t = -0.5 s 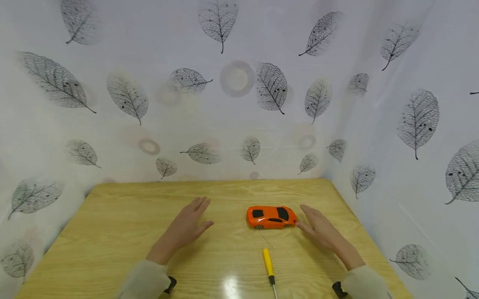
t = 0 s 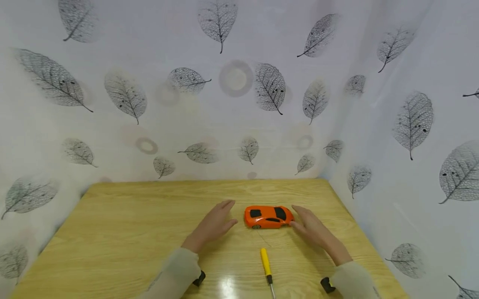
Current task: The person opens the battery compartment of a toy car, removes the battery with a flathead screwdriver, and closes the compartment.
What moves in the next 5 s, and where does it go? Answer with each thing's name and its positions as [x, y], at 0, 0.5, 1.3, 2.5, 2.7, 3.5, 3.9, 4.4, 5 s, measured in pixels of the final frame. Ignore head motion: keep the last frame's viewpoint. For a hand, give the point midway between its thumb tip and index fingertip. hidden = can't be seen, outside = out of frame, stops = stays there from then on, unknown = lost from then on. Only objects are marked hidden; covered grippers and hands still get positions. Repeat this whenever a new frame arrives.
orange toy car: [269, 217] [268, 217] [262, 216] [250, 216] [246, 216] [233, 218] [227, 218] [219, 218] [217, 218]
left hand: [235, 211] [246, 213] [247, 214] [233, 216] [229, 217] [215, 218] [209, 218] [201, 219] [199, 219]
right hand: [292, 214] [289, 215] [282, 216] [268, 218] [265, 218] [252, 219] [246, 220] [238, 219] [237, 219]

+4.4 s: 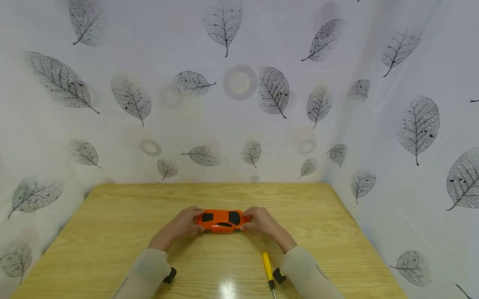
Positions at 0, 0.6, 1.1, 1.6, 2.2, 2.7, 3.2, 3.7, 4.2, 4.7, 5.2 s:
orange toy car: [222, 221] [220, 221] [220, 223] [220, 230] [220, 236] [219, 242] [219, 247] [218, 251] [217, 252] stops
left hand: [204, 221] [202, 221] [202, 224] [201, 230] [199, 237] [199, 243] [198, 249] [197, 253] [196, 255] stops
right hand: [241, 222] [239, 222] [239, 225] [239, 231] [239, 238] [240, 244] [240, 248] [239, 253] [238, 256] stops

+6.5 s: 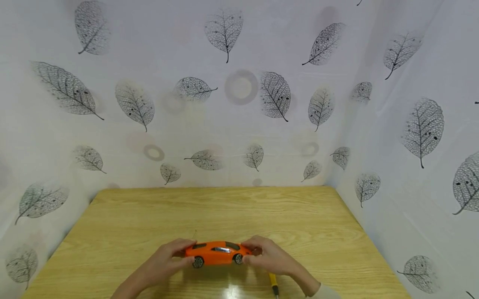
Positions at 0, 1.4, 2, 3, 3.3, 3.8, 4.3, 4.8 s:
orange toy car: [219, 253] [220, 239] stops
left hand: [196, 250] [196, 236] [197, 229] [197, 226] [196, 227] [202, 236] [205, 239] [204, 240]
right hand: [240, 255] [246, 237] [247, 234] [245, 229] [243, 233] stops

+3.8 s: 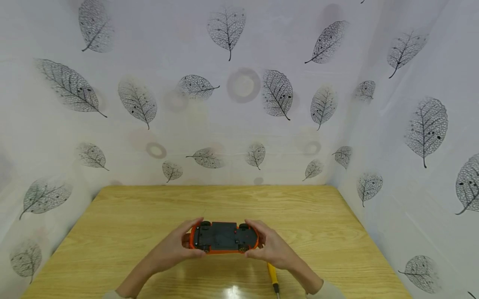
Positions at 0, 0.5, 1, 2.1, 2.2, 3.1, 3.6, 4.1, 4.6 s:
right hand: [243, 236] [243, 235] [244, 234] [245, 223] [243, 224] [234, 234] [233, 235] [233, 232] [230, 229]

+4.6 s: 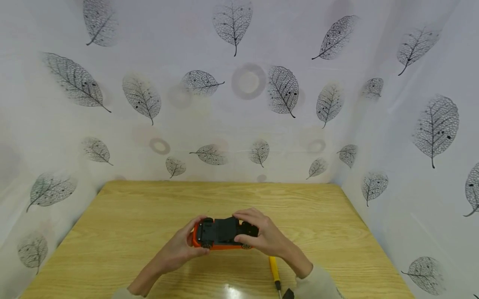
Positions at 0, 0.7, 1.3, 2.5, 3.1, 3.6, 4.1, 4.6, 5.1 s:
black battery cover: [227, 228] [230, 223] [257, 205] [300, 201] [299, 208] [293, 214] stops
right hand: [233, 227] [235, 223] [263, 208] [305, 204] [303, 209] [297, 215] [296, 219] [296, 222] [298, 218]

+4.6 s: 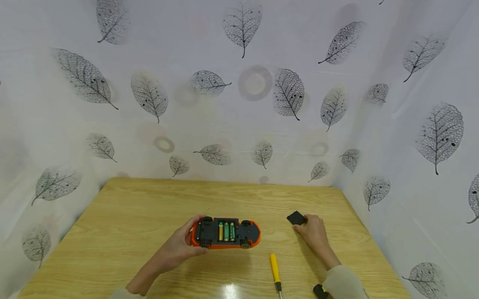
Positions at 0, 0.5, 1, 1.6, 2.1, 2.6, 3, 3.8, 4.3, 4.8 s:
yellow-handled screwdriver: [276, 277] [276, 277] [276, 277] [276, 277] [276, 277] [277, 276] [278, 276] [284, 241] [283, 227] [278, 217]
right hand: [298, 224] [300, 220] [299, 219] [283, 236] [275, 254] [272, 264] [272, 265] [280, 230] [280, 214] [276, 205]

